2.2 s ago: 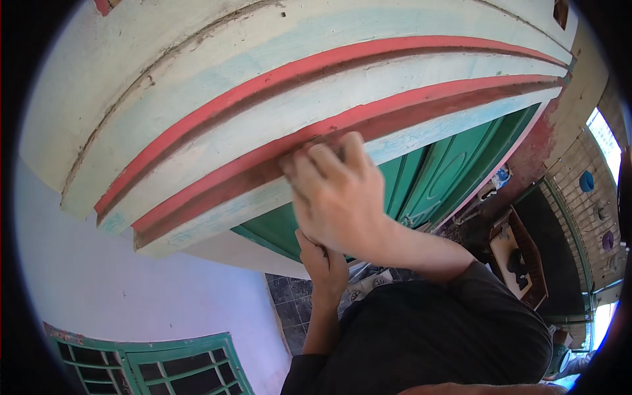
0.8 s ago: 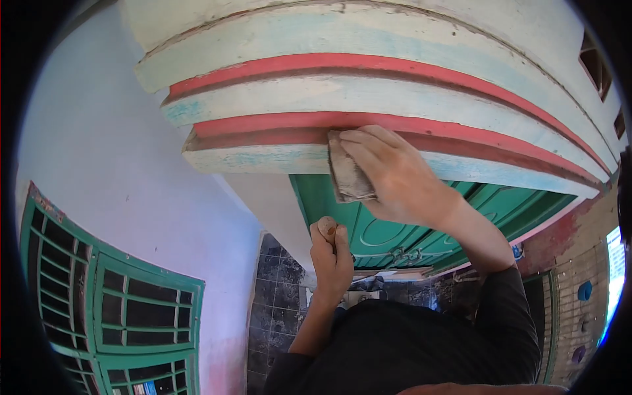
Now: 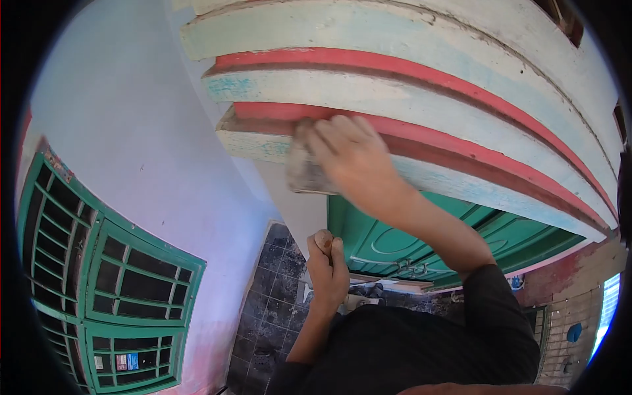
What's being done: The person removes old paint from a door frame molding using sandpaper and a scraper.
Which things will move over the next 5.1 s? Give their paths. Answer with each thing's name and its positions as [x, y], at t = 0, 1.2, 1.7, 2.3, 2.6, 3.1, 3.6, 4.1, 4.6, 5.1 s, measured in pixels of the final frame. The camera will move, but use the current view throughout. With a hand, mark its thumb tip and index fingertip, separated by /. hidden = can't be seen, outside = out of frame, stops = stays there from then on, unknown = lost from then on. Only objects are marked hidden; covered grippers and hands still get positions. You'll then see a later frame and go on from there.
folded gray sandpaper: [309, 161] [237, 153] [229, 150] [356, 167] [313, 160] [446, 182] [432, 185] [452, 190] [492, 204] [520, 215]
metal scraper with wooden handle: [324, 242] [308, 251] [299, 261] [304, 258] [306, 261] [318, 260] [343, 251] [358, 246] [401, 239] [432, 241]
left hand: [335, 239]/[332, 238] [319, 248]/[317, 247] [310, 259]/[304, 254] [314, 256]/[311, 254] [314, 259]/[312, 257] [328, 260]/[324, 257] [353, 253]/[350, 247] [368, 249]/[366, 247] [408, 243]/[405, 239] [438, 247]/[435, 243]
right hand: [333, 161]/[325, 137] [254, 150]/[248, 143] [245, 150]/[240, 146] [377, 167]/[364, 142] [327, 159]/[320, 143] [446, 185]/[447, 160] [440, 182]/[441, 158] [458, 188]/[460, 166] [490, 206]/[503, 180] [517, 212]/[530, 190]

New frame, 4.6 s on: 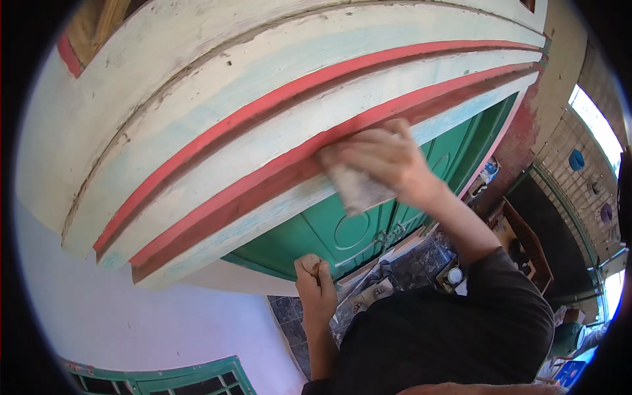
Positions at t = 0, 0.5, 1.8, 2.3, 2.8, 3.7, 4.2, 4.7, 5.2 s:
folded gray sandpaper: [355, 182] [405, 158] [469, 123] [446, 125] [488, 156] [459, 204] [467, 192] [487, 144] [487, 112]
metal scraper with wooden handle: [311, 265] [343, 243] [361, 231] [355, 233] [374, 226] [422, 192] [429, 190] [456, 176] [453, 126]
left hand: [319, 263]/[316, 260] [352, 243]/[348, 241] [371, 231]/[367, 230] [365, 233]/[363, 232] [388, 224]/[379, 228] [441, 201]/[417, 201] [456, 178]/[431, 173] [458, 131]/[457, 147] [461, 111]/[450, 108]
right hand: [359, 183]/[345, 153] [403, 155]/[397, 126] [452, 130]/[454, 104] [448, 124]/[450, 105] [483, 155]/[482, 151] [494, 184]/[455, 189] [476, 172]/[451, 176] [493, 144]/[483, 141] [482, 116]/[485, 110]

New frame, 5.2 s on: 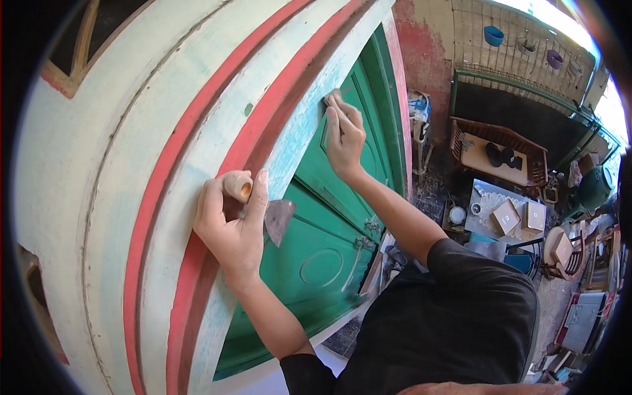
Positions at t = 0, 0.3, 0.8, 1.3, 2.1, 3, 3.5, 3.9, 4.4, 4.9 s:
folded gray sandpaper: [334, 100] [338, 88] [346, 70] [349, 50] [338, 57] [340, 81] [348, 62] [353, 57] [351, 48] [343, 70]
metal scraper with wooden handle: [262, 205] [272, 196] [271, 202] [267, 209] [260, 214] [263, 206] stops
left hand: [260, 177]/[244, 188] [257, 171]/[240, 187] [262, 174]/[243, 192] [260, 179]/[241, 199] [256, 179]/[240, 198] [259, 173]/[243, 193] [260, 175]/[243, 197] [260, 175]/[243, 196] [257, 179]/[239, 204] [255, 176]/[235, 199]
right hand: [330, 111]/[331, 98] [336, 95]/[330, 89] [344, 75]/[340, 72] [352, 54]/[346, 54] [331, 67]/[331, 59] [340, 86]/[339, 77] [348, 68]/[346, 62] [352, 63]/[350, 61] [353, 53]/[351, 53] [342, 76]/[340, 71]

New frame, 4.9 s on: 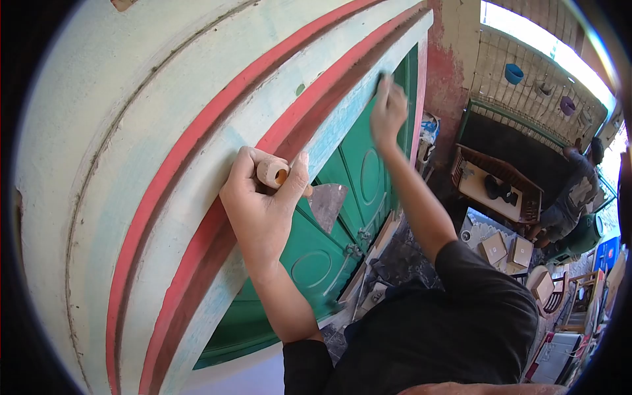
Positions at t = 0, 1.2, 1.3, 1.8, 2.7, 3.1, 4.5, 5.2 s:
folded gray sandpaper: [385, 78] [373, 98] [380, 80] [395, 44] [393, 64] [391, 73] [401, 54] [404, 49]
right hand: [384, 83]/[381, 78] [375, 104]/[373, 93] [375, 87]/[373, 76] [392, 52]/[391, 44] [389, 68]/[386, 66] [387, 80]/[385, 74] [403, 57]/[398, 59] [404, 51]/[399, 53]

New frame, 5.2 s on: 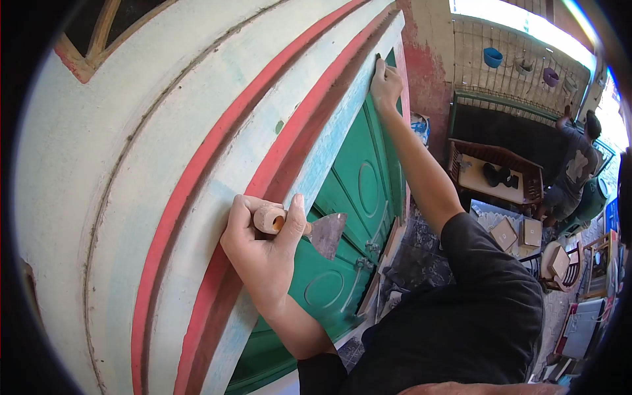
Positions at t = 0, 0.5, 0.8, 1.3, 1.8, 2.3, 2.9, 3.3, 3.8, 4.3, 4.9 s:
folded gray sandpaper: [379, 58] [370, 77] [373, 68] [372, 73] [377, 46] [373, 47] [374, 88] [373, 84] [378, 60] [377, 53] [355, 98]
left hand: [299, 197]/[276, 217] [300, 196]/[274, 217] [299, 196]/[275, 216] [298, 195]/[274, 215] [298, 193]/[275, 213] [300, 195]/[276, 212] [299, 195]/[276, 215] [298, 193]/[276, 214] [299, 196]/[277, 216] [303, 201]/[278, 221] [310, 207]/[285, 227]
right hand: [379, 61]/[375, 63] [371, 82]/[365, 85] [371, 72]/[367, 69] [371, 76]/[365, 75] [373, 54]/[368, 56] [370, 54]/[368, 52] [374, 88]/[370, 85] [373, 81]/[369, 80] [379, 59]/[373, 61] [378, 56]/[372, 57] [350, 113]/[347, 106]

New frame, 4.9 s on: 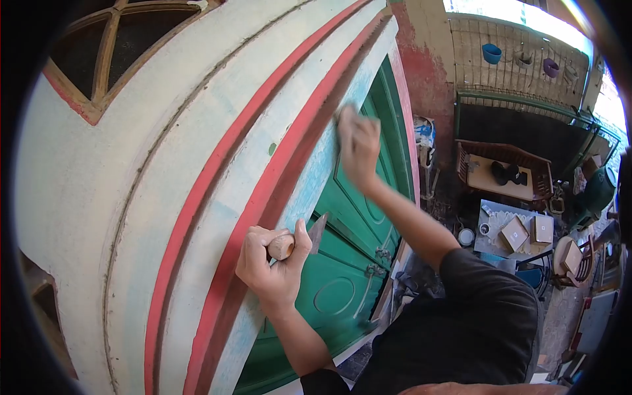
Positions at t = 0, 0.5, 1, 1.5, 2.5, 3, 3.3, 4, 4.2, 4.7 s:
folded gray sandpaper: [346, 113] [347, 126] [373, 178] [364, 177] [358, 127] [358, 121] [358, 131] [363, 110] [361, 124] [365, 108]
metal scraper with wooden handle: [302, 241] [335, 300] [350, 315] [345, 317] [255, 309] stops
left hand: [302, 222]/[280, 241] [330, 292]/[315, 304] [345, 333]/[345, 328] [345, 335]/[341, 331] [256, 324]/[255, 330] [256, 326]/[254, 331] [256, 324]/[254, 330] [258, 326]/[256, 332] stops
right hand: [342, 128]/[339, 122] [344, 138]/[340, 127] [383, 159]/[367, 164] [373, 160]/[355, 161] [352, 142]/[351, 131] [355, 133]/[355, 124] [351, 138]/[350, 130] [356, 120]/[355, 113] [355, 131]/[356, 124] [360, 116]/[360, 110]

